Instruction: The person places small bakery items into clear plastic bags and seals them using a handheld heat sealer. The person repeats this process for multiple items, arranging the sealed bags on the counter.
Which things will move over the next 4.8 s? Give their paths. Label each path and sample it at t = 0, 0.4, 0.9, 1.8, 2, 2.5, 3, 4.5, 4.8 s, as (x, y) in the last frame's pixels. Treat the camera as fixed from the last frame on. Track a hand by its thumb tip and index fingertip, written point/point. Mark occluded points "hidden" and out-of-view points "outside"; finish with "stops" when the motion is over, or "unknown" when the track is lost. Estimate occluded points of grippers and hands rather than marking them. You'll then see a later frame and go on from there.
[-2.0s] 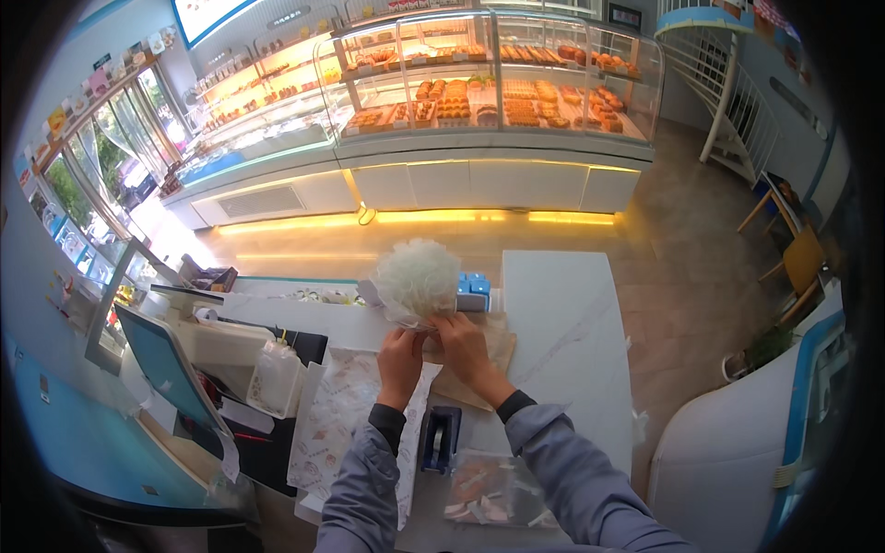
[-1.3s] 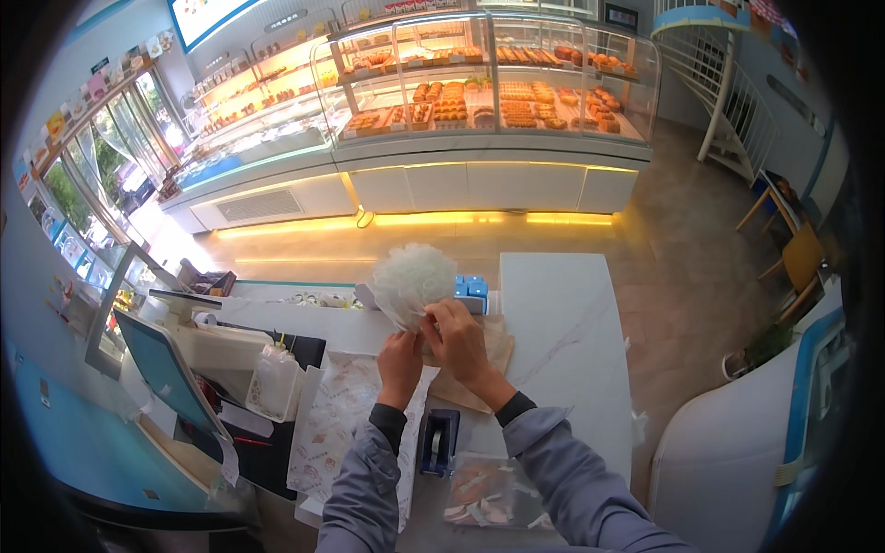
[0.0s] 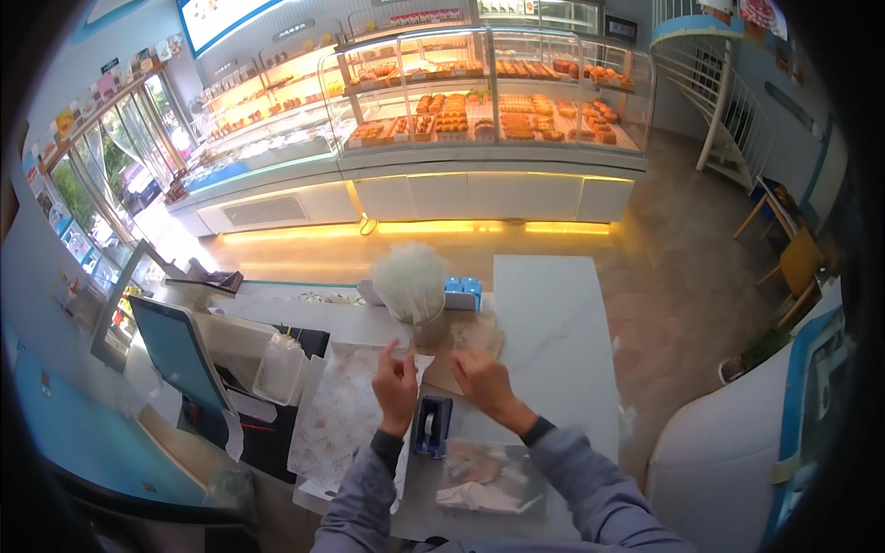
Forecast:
clear plastic bag: (491, 478) (494, 475) (496, 471) (500, 481) (498, 481) (492, 476) (487, 439) (478, 454) (488, 479)
left hand: (409, 357)/(400, 341) (473, 525)/(480, 507) (463, 508)/(469, 500) (474, 513)/(474, 506) (473, 497)/(471, 493) (466, 488)/(468, 472) (445, 437)/(448, 440) (454, 437)/(454, 441) (467, 472)/(464, 474)
right hand: (450, 368)/(454, 359) (507, 523)/(503, 508) (508, 511)/(500, 505) (515, 508)/(517, 504) (510, 502)/(508, 487) (511, 477)/(510, 469) (525, 434)/(519, 433) (477, 450)/(468, 436) (479, 466)/(471, 461)

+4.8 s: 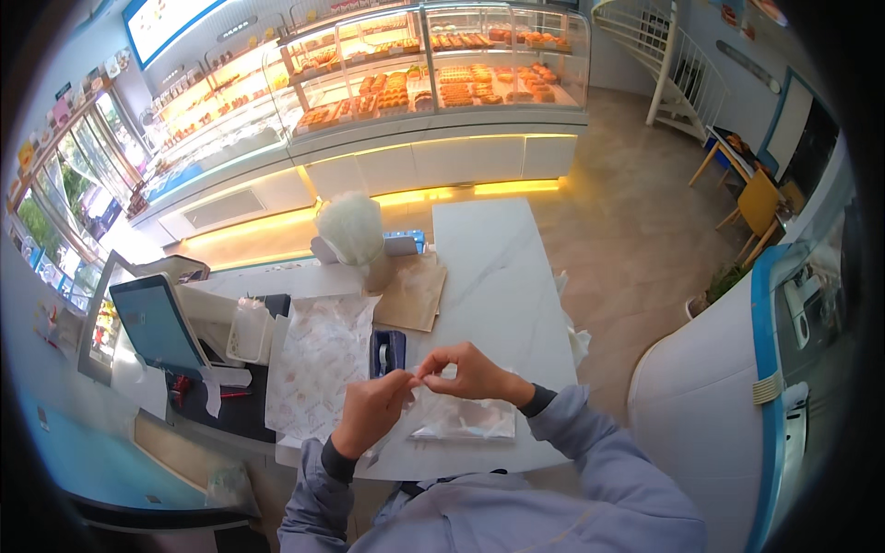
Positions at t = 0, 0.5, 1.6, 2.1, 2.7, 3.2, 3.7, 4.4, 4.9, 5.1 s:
clear plastic bag: (440, 394) (433, 404) (455, 409) (454, 398) (469, 337) (482, 389) (476, 385) stops
left hand: (414, 381)/(412, 385) (390, 400)/(387, 403) (439, 413)/(443, 402) (402, 405)/(408, 393) (394, 352)/(401, 335) (437, 408)/(439, 399) (436, 401)/(435, 397) (464, 412)/(470, 396) stops
right hand: (428, 380)/(420, 376) (467, 384)/(461, 381) (470, 410)/(458, 403) (506, 397)/(495, 390) (548, 322)/(539, 319) (533, 384)/(530, 380) (522, 386)/(525, 384) (518, 386)/(521, 384) (480, 397)/(479, 393) (499, 394)/(499, 390)

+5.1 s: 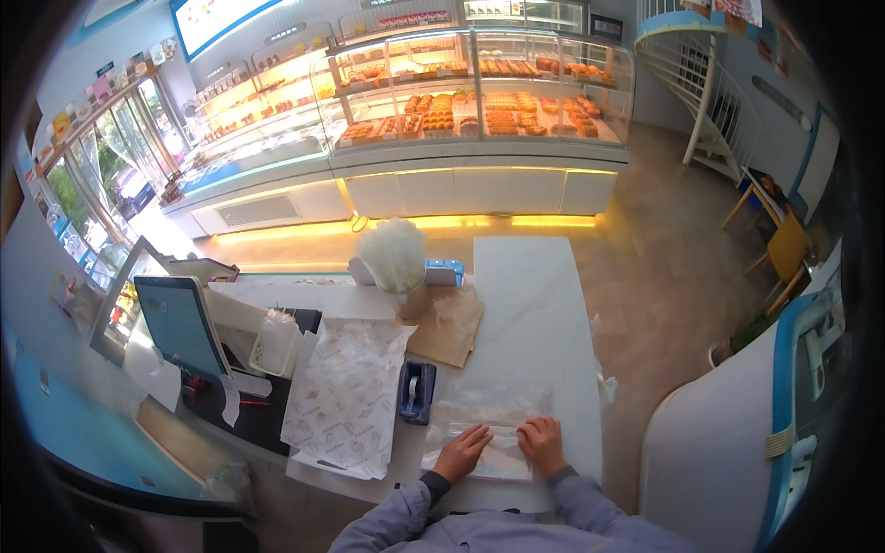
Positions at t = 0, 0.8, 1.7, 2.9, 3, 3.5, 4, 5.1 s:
clear plastic bag: (498, 419) (503, 425) (505, 417) (506, 405) (507, 400) (508, 397) (506, 393) (499, 431)
left hand: (478, 447)/(490, 433) (477, 438)/(484, 428) (482, 433)/(491, 418) (486, 416)/(488, 407) (485, 411)/(486, 404) (484, 396)/(486, 389) (484, 397)/(484, 391) (486, 438)/(493, 431)
right hand: (521, 434)/(521, 429) (535, 436)/(531, 429) (530, 426)/(528, 416) (533, 410)/(531, 404) (532, 405)/(532, 400) (528, 397)/(531, 392) (528, 396)/(529, 391) (501, 442)/(502, 433)

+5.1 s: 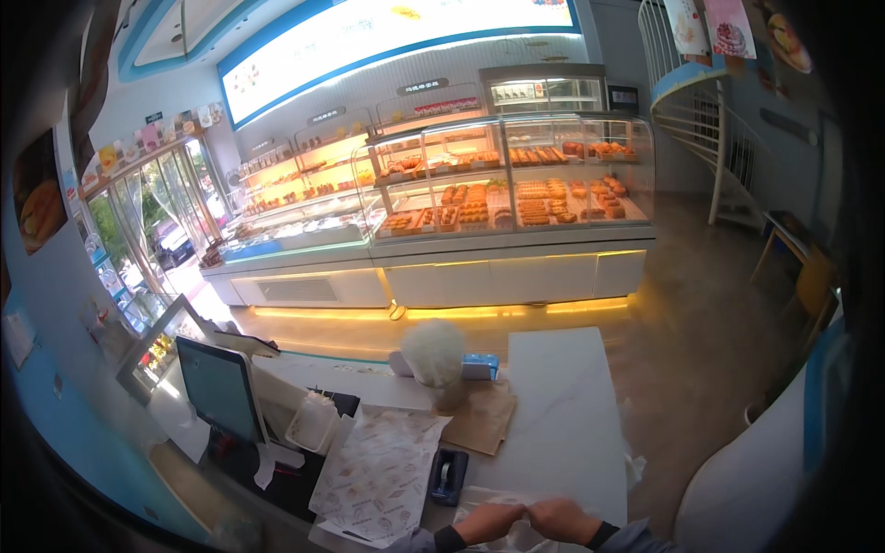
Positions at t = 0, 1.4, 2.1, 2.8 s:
clear plastic bag: (526, 512) (528, 459) (460, 389) (457, 405)
left hand: (512, 518)/(520, 512) (492, 501)/(499, 497) (446, 390)/(443, 383) (442, 386)/(444, 379)
right hand: (527, 521)/(529, 513) (496, 502)/(490, 490) (450, 388)/(443, 379) (445, 383)/(435, 376)

